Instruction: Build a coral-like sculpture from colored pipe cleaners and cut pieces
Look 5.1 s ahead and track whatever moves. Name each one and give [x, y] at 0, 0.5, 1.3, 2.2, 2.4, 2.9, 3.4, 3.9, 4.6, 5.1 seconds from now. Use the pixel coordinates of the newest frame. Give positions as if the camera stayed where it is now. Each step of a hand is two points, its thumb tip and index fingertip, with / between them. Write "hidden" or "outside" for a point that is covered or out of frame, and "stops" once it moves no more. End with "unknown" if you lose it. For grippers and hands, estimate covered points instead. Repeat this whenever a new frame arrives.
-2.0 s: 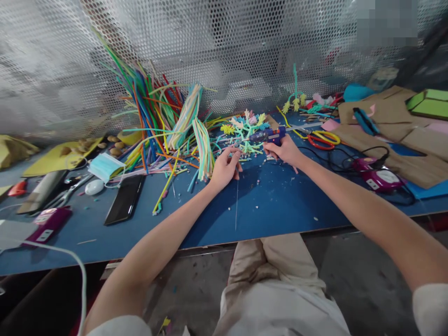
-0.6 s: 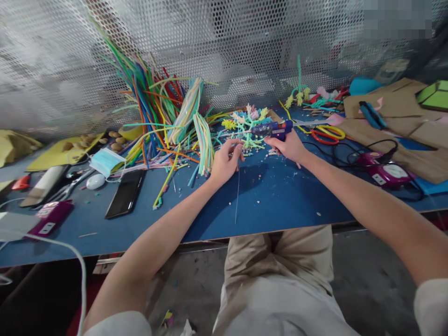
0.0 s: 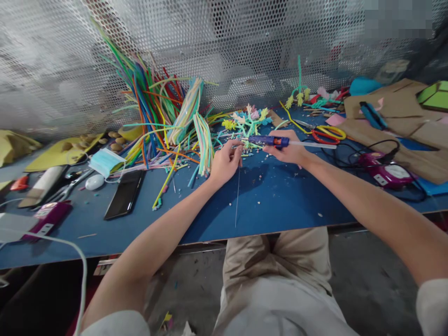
thin metal wire: [238, 194] [238, 193] [238, 192] [229, 193] [230, 191] [229, 189] stops
left hand: [243, 148]/[244, 147] [243, 148]/[244, 147] [244, 148]/[243, 151] [249, 154]/[248, 157] [249, 153]/[248, 156] [244, 153]/[247, 154] [239, 147]/[241, 146] [242, 149]/[244, 147] stops
right hand: [261, 152]/[275, 150] [263, 148]/[275, 149] [266, 150]/[273, 149] [263, 139]/[264, 131] [262, 140]/[263, 136] [265, 138]/[267, 134] [263, 150]/[275, 148] [262, 148]/[276, 146] stops

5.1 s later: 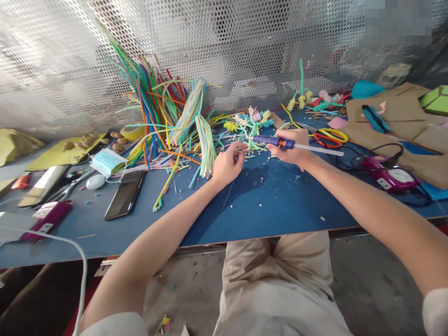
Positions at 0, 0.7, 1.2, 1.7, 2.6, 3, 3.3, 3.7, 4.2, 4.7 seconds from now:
blue hot glue gun: [278, 142] [278, 140] [279, 142] [277, 143] [279, 138] [277, 143] [277, 144] [278, 136] [273, 142] [279, 132]
right hand: [264, 147]/[280, 147] [265, 144]/[282, 147] [265, 151]/[275, 145] [264, 151]/[280, 148] [265, 145]/[278, 144] [263, 150]/[278, 147] [262, 151]/[277, 148] [266, 139]/[279, 145] [262, 146]/[274, 148] [273, 137]/[282, 136]

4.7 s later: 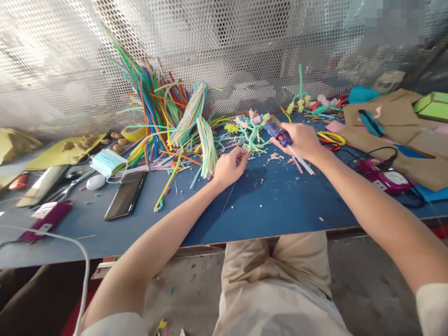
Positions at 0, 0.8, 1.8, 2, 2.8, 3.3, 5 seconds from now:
blue hot glue gun: [279, 134] [292, 147] [284, 162] [283, 161] [282, 159] [282, 158] hidden
thin metal wire: [231, 191] [259, 179] [261, 182] [261, 182] [263, 181] [263, 180] [258, 172]
left hand: [247, 155]/[247, 157] [248, 176]/[249, 177] [246, 178]/[247, 181] [246, 178]/[247, 180] [246, 177]/[248, 179] [246, 177]/[248, 179] [246, 169]/[247, 156]
right hand: [273, 139]/[282, 138] [287, 160]/[292, 156] [276, 172]/[288, 171] [276, 171]/[289, 169] [278, 166]/[286, 171] [276, 165]/[287, 169] unknown

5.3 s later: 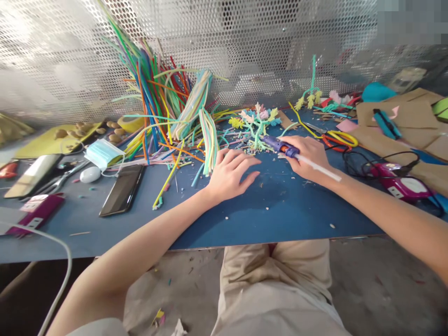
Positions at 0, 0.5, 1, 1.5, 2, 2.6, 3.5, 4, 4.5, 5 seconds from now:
blue hot glue gun: [283, 147] [261, 160] [264, 155] [281, 148] [277, 149] [276, 147] [272, 144] [266, 173] [262, 177] [261, 177]
left hand: [256, 173]/[260, 163] [271, 196]/[278, 189] [263, 176]/[263, 172] [254, 168]/[261, 161] [260, 168]/[251, 175] [262, 167]/[249, 174] [263, 180]/[265, 179] [260, 170]/[258, 166] [256, 169]/[253, 171] [249, 163]/[247, 164]
right hand: [285, 154]/[278, 140] [272, 169]/[260, 144] [273, 159]/[271, 144] [274, 168]/[274, 162] [271, 170]/[275, 164] [272, 168]/[273, 161] [271, 163]/[271, 144] [271, 178]/[262, 163] [268, 181]/[261, 167] [269, 183]/[260, 171]

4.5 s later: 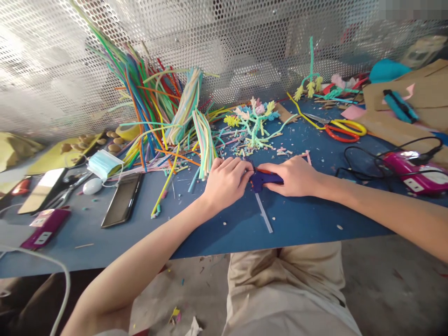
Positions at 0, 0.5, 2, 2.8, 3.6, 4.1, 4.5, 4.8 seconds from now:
blue hot glue gun: [260, 178] [259, 179] [263, 180] [262, 180] [262, 181] [263, 180] [275, 143] [289, 132]
left hand: [252, 171]/[249, 173] [244, 165]/[242, 167] [254, 176]/[255, 174] [249, 173]/[251, 171] [253, 176]/[257, 168] [247, 173]/[258, 160] [190, 133]/[180, 126] [237, 164]/[240, 160]
right hand: [267, 182]/[259, 167] [268, 185]/[258, 172] [268, 186]/[259, 174] [268, 186]/[260, 173] [267, 187]/[259, 173] [268, 187]/[259, 174] [275, 154]/[270, 151] [284, 145]/[279, 151]

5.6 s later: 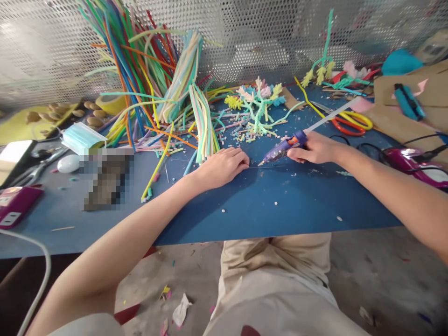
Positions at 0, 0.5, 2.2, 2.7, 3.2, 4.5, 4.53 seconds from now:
blue hot glue gun: [287, 147] [285, 145] [330, 93] [336, 104] [341, 112] [389, 112] [389, 112]
thin metal wire: [263, 167] [265, 167] [265, 169] [272, 135] [261, 91] hidden hidden
short pale green pipe cleaner: [299, 106] [299, 106] [299, 106] [299, 106] [299, 106] [314, 50] [323, 34]
left hand: [248, 165]/[246, 167] [249, 165]/[246, 168] [246, 164]/[242, 165] [250, 133]/[250, 135] [240, 97]/[245, 98] [256, 131]/[258, 128] [256, 132]/[258, 128]
right hand: [285, 155]/[300, 161] [284, 152]/[301, 159] [320, 100]/[328, 97] [341, 117]/[354, 96] [338, 117]/[356, 83] [302, 83]/[290, 80] [302, 87]/[290, 85]

